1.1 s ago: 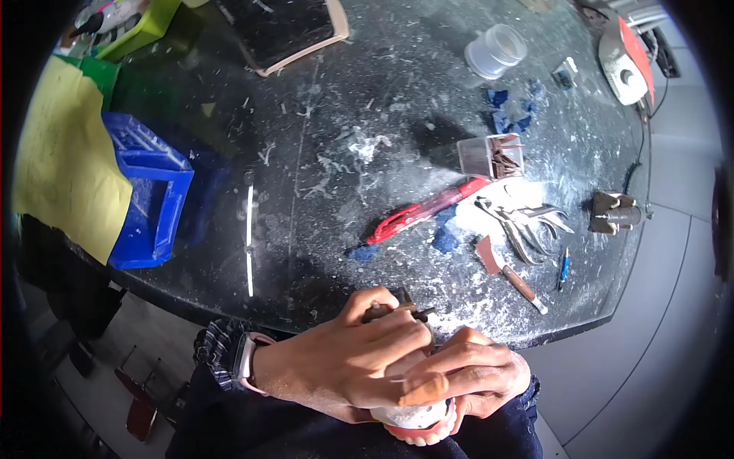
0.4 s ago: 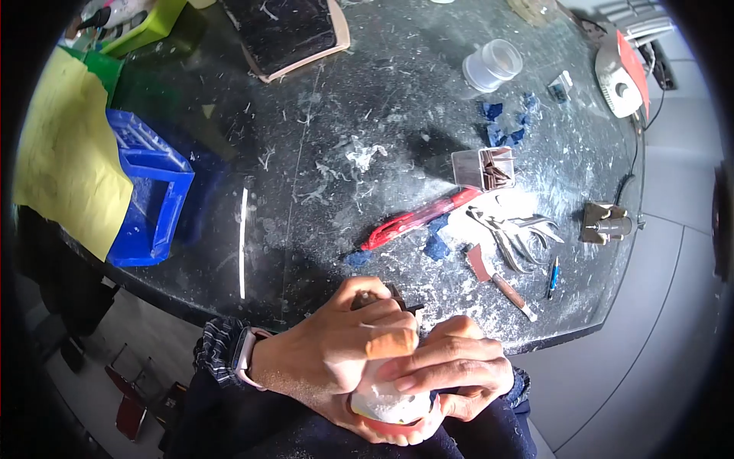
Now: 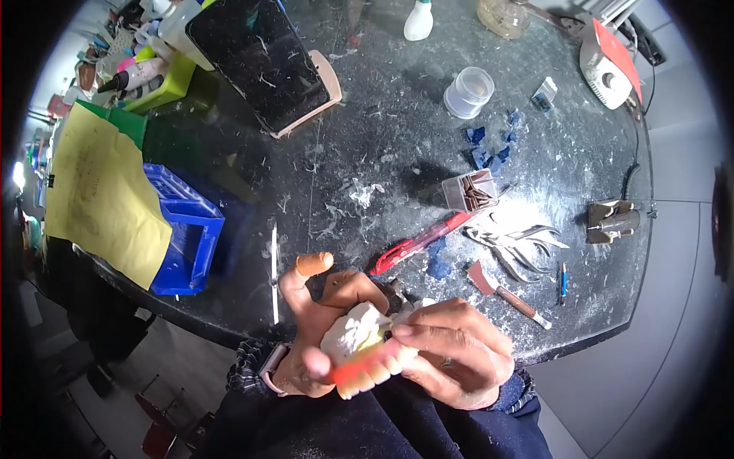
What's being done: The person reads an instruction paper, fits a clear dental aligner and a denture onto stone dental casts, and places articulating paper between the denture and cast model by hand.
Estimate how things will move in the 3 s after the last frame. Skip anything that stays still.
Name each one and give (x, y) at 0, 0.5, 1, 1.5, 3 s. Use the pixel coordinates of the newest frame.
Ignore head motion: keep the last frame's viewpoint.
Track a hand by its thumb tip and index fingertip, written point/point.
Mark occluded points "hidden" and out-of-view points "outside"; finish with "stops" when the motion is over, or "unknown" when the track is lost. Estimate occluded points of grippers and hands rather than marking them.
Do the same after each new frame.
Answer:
pink denture: (373, 368) (465, 354) (504, 328) (500, 342) (516, 416)
yellow and white stone dental cast: (354, 334) (338, 319) (358, 344) (360, 350) (372, 378)
blue articulating paper piece: hidden (457, 321) (483, 309) (472, 337) (505, 323)
left hand: (308, 380)/(318, 242) (257, 310)/(319, 231) (382, 384)/(367, 277) (437, 366)/(430, 325) outside/(524, 383)
right hand: (389, 365)/(402, 328) (452, 331)/(457, 300) (519, 357)/(479, 282) (516, 383)/(429, 303) (511, 447)/(436, 411)

